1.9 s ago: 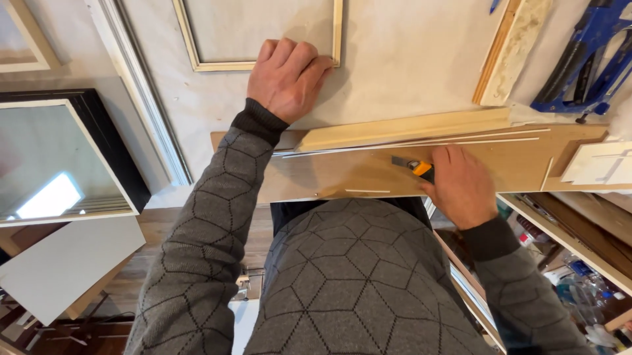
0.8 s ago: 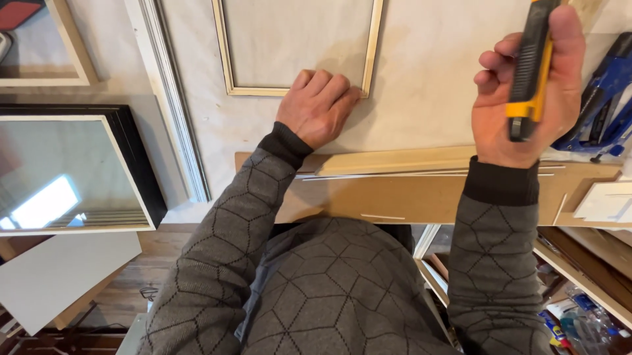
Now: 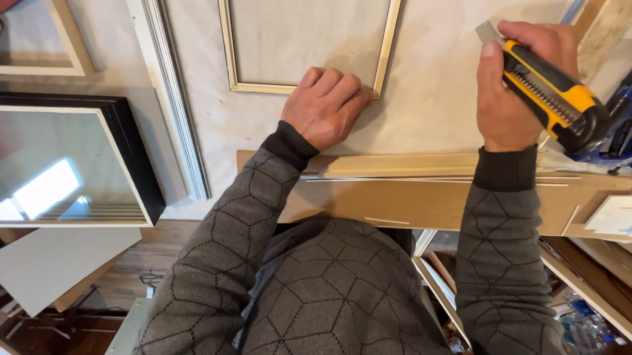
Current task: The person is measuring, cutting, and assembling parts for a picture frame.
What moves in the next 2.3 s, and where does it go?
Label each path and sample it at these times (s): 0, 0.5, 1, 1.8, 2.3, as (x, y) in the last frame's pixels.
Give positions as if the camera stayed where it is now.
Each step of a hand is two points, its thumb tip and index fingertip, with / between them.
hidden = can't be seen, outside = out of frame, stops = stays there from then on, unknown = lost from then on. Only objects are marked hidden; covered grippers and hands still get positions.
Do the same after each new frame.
yellow and black utility knife: (543, 89) (525, 56) (488, 80) stops
right hand: (494, 46)/(505, 38) (440, 64)/(451, 52) (394, 88)/(403, 78) stops

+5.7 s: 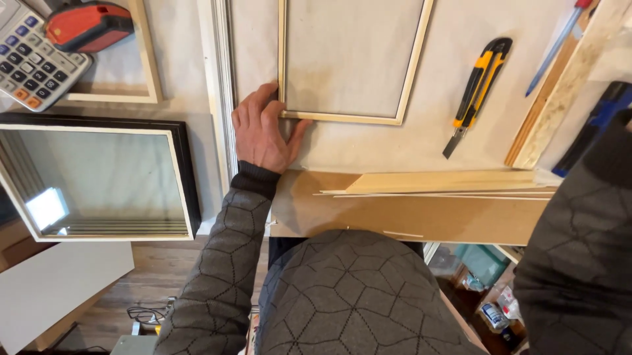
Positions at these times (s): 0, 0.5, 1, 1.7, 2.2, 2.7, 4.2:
flat brush with wooden handle: hidden hidden hidden outside outside outside (437, 179)
left hand: (306, 121)/(280, 104) (306, 118)/(278, 99) (307, 119)/(279, 101) (302, 120)/(276, 104) (260, 123)/(258, 105) (256, 122)/(254, 98) (259, 120)/(261, 94)
right hand: (555, 95)/(531, 93) outside (463, 6)/(458, 10) outside/(381, 1) (336, 20)/(321, 17) outside/(366, 10) (429, 158)/(427, 157)

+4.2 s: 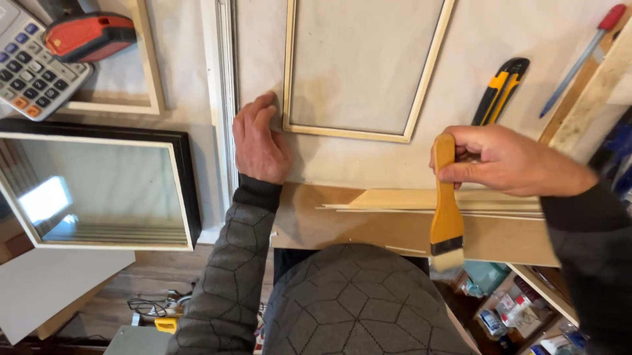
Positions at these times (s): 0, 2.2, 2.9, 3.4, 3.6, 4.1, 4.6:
flat brush with wooden handle: (446, 205) hidden (305, 104) (417, 28) (404, 28) (416, 104) (424, 155)
left hand: (267, 133)/(271, 108) (278, 135)/(285, 112) (251, 140)/(240, 119) (249, 142)/(242, 120) (251, 143)/(244, 120) (253, 143)/(249, 121) (259, 139)/(256, 120)
right hand: (440, 184)/(437, 181) (422, 260)/(417, 256) (310, 106)/(300, 99) (399, 75)/(370, 67) (431, 84)/(410, 76) (447, 152)/(435, 151) (430, 140)/(432, 130)

